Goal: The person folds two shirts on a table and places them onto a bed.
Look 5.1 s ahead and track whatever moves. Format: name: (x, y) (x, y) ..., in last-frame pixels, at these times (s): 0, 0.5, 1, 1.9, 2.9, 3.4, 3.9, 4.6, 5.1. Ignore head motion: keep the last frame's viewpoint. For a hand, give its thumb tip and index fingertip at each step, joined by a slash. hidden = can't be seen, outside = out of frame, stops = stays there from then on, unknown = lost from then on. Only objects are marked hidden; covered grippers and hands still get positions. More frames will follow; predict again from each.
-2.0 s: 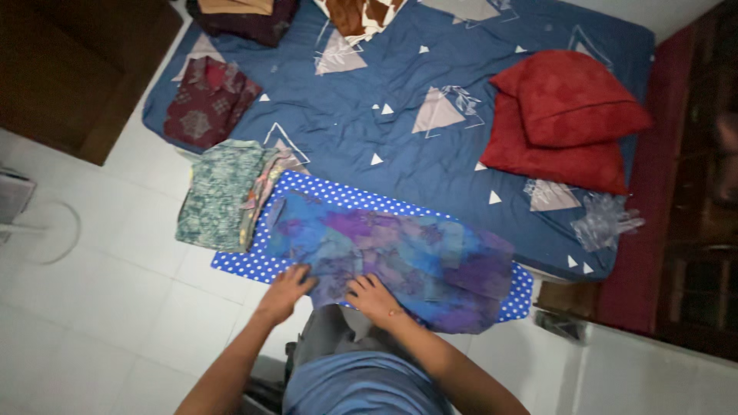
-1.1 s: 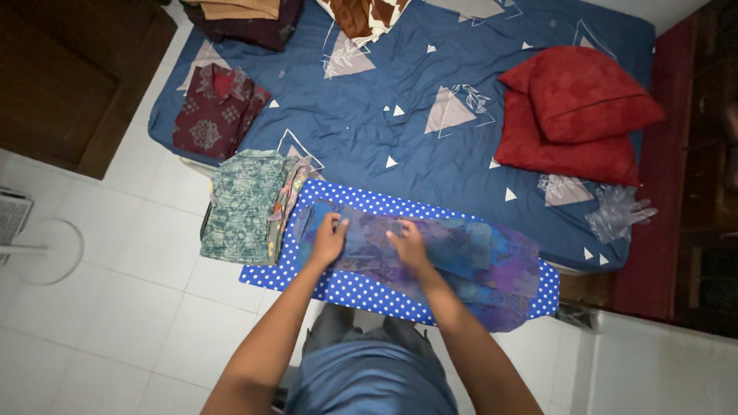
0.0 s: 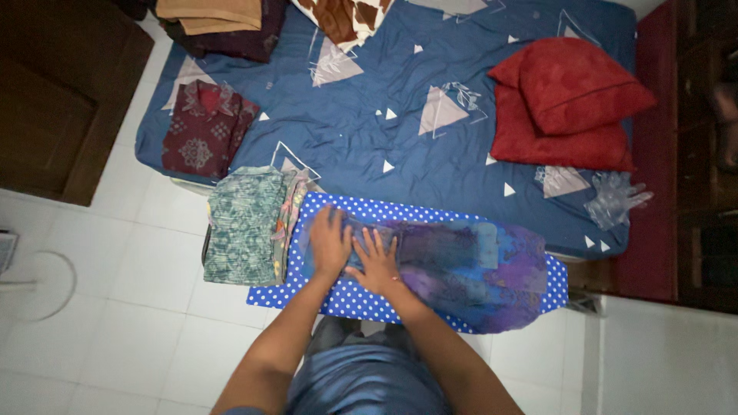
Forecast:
blue and purple patterned shirt: (429, 267) (425, 265) (421, 258) (453, 255) (443, 261) (444, 264) (443, 260) (394, 245) (372, 254)
left hand: (342, 226)/(332, 212) (394, 261)/(389, 232) (430, 290)/(433, 271) (446, 284)/(442, 276) (425, 296)/(439, 282) (430, 311)/(438, 292) (442, 296)/(424, 263) (358, 273)/(367, 256) (332, 276)/(313, 248)
right hand: (348, 270)/(356, 239) (519, 262)/(550, 265) (517, 287)/(524, 283) (574, 256)/(580, 245) (546, 313)/(545, 303) (539, 310)/(546, 295) (538, 271)/(541, 271) (378, 257)/(383, 241) (386, 258)/(393, 244)

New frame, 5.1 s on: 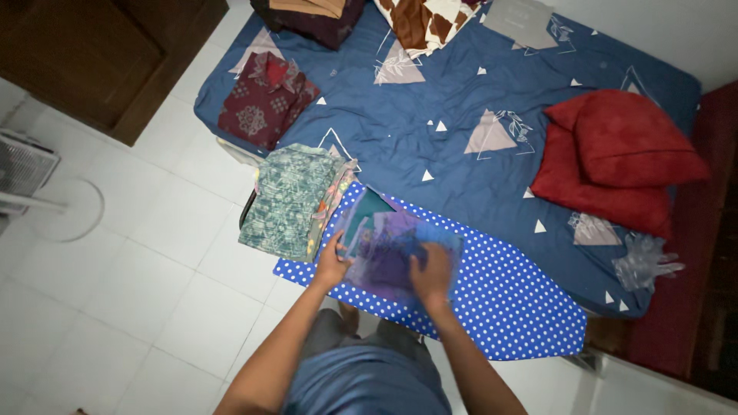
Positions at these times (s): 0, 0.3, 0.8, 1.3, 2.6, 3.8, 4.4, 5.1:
blue and purple patterned shirt: (399, 250) (402, 252) (406, 253) (456, 202) (400, 250) (412, 252) (438, 230) (620, 161)
left hand: (353, 263)/(341, 232) (356, 255)/(336, 231) (367, 255)/(344, 229) (387, 212)/(395, 218) (372, 269)/(366, 250) (422, 231)/(440, 204) (452, 176)/(461, 167) (542, 57)/(547, 49)
right hand: (413, 257)/(424, 245) (447, 265)/(473, 266) (442, 265)/(445, 257) (459, 246)/(458, 227) (422, 290)/(425, 285) (445, 210)/(448, 200) (495, 245)/(493, 224) outside

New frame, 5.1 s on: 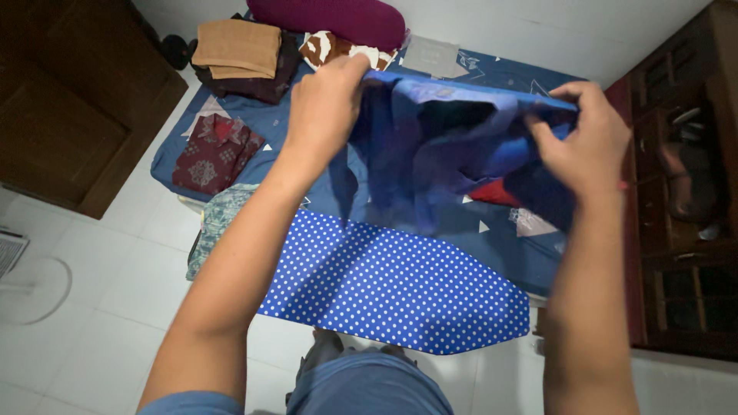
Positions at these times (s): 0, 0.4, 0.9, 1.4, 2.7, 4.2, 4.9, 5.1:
blue and purple patterned shirt: (444, 150) (515, 149) (391, 201) (357, 269) (365, 273) stops
left hand: (358, 81)/(360, 74) (417, 113)/(411, 113) (302, 203)/(319, 206) (278, 282)/(272, 272) (347, 272)/(343, 259) (336, 259)/(338, 249) (342, 258)/(345, 248) (339, 254)/(344, 252)
right hand: (548, 108)/(569, 95) (694, 106)/(681, 80) (402, 65)/(395, 45) (402, 262)/(411, 247) (394, 267)/(397, 253) (354, 252)/(352, 251) (355, 251)/(354, 251) (363, 256)/(359, 253)

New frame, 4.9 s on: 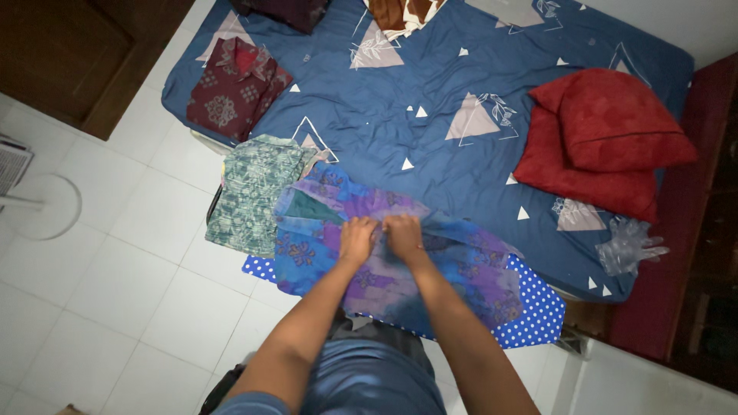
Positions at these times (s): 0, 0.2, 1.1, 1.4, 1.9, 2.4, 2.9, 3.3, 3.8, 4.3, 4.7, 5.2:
blue and purple patterned shirt: (392, 254) (392, 254) (387, 260) (395, 262) (405, 262) (405, 265) (405, 265) (406, 264) (401, 261) (400, 260) (403, 260) (406, 260)
left hand: (372, 235)/(377, 225) (369, 231)/(375, 228) (438, 277)/(443, 268) (460, 284)/(465, 277) (470, 276)/(474, 272) (483, 276)/(475, 268) (480, 277)/(475, 269) (476, 273)/(475, 273) (478, 274)/(477, 270) (480, 277)/(477, 271) (479, 272)/(476, 270) (480, 270)/(477, 268)
right hand: (387, 229)/(386, 229) (395, 235)/(391, 231) (490, 249)/(490, 246) (492, 248)/(491, 244) (509, 266)/(506, 257) (496, 273)/(495, 269) (504, 274)/(502, 271) (499, 283)/(493, 277) (488, 271)/(489, 269) (486, 272)/(486, 269) (495, 278)/(493, 274) (498, 279)/(496, 277)

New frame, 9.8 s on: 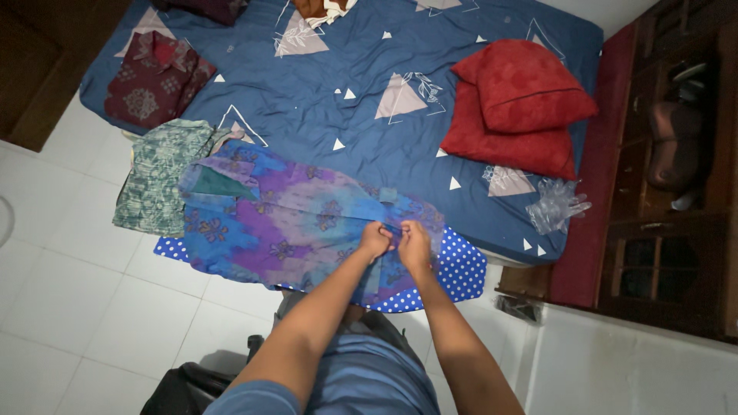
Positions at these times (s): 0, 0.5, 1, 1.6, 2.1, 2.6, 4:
left hand: (390, 232)/(393, 231) (388, 225)/(386, 230) (332, 225)/(323, 209) (323, 219)/(319, 213) (325, 207)/(317, 202) (326, 199)/(328, 202) (325, 209)/(323, 208)
right hand: (406, 232)/(403, 224) (406, 236)/(402, 229) (375, 237)/(379, 226) (334, 211)/(336, 201) (325, 202)/(327, 201) stops

